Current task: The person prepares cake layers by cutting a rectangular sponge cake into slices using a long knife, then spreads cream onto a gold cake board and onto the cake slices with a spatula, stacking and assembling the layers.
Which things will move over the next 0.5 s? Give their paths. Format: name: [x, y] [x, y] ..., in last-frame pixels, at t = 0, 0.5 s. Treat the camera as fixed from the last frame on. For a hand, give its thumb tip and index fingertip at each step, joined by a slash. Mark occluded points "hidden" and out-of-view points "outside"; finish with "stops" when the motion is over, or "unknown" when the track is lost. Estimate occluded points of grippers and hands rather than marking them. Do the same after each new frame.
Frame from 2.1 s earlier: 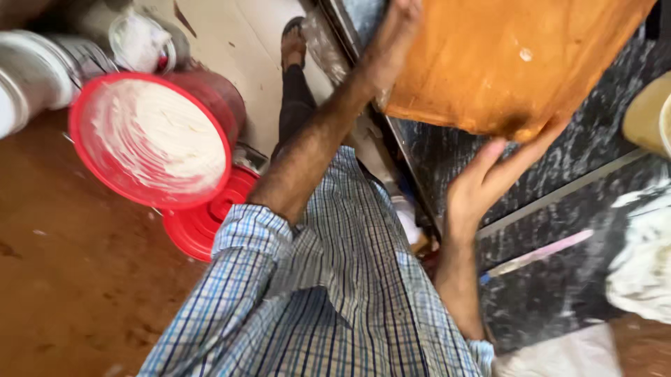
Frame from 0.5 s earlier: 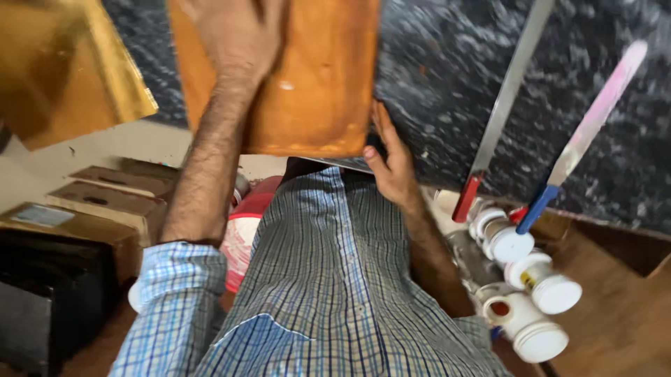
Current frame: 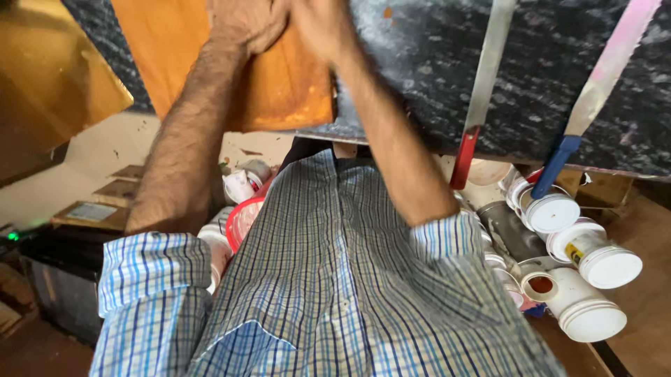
rectangular sponge cake: [236, 52] [189, 78]
right hand: [290, 7]/outside [305, 104]/[343, 40]

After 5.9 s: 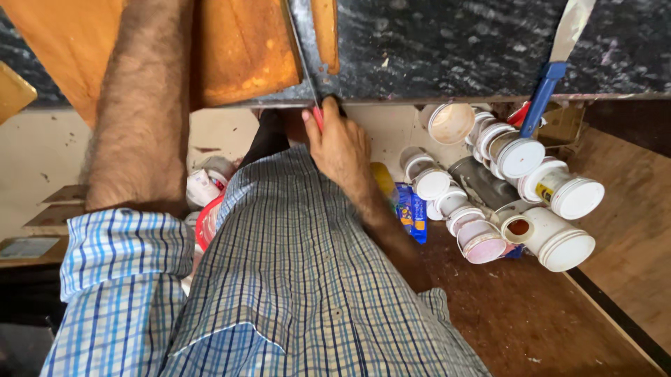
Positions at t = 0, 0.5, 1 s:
long red-handled knife: [302, 58] [300, 78] [325, 67]
right hand: [308, 121]/[325, 119] [307, 137]/[322, 137] [329, 136]/[340, 138]

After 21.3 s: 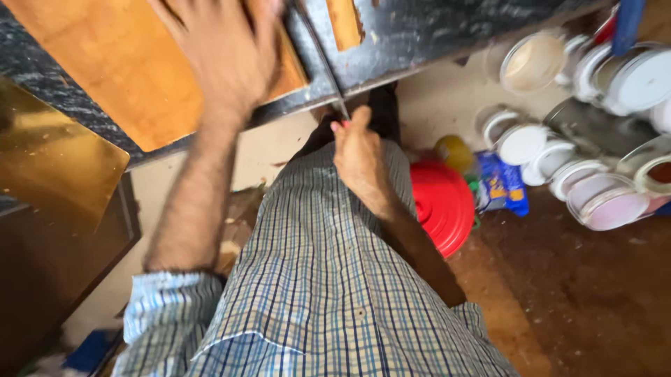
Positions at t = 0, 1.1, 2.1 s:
rectangular sponge cake: [163, 58] [213, 77] [172, 84]
long red-handled knife: [320, 54] [293, 67] [293, 67]
left hand: [287, 3]/outside [172, 105]/[93, 100] [225, 77]/[201, 58]
right hand: [335, 122]/[353, 118] [274, 41]/outside [235, 96]/[236, 90]

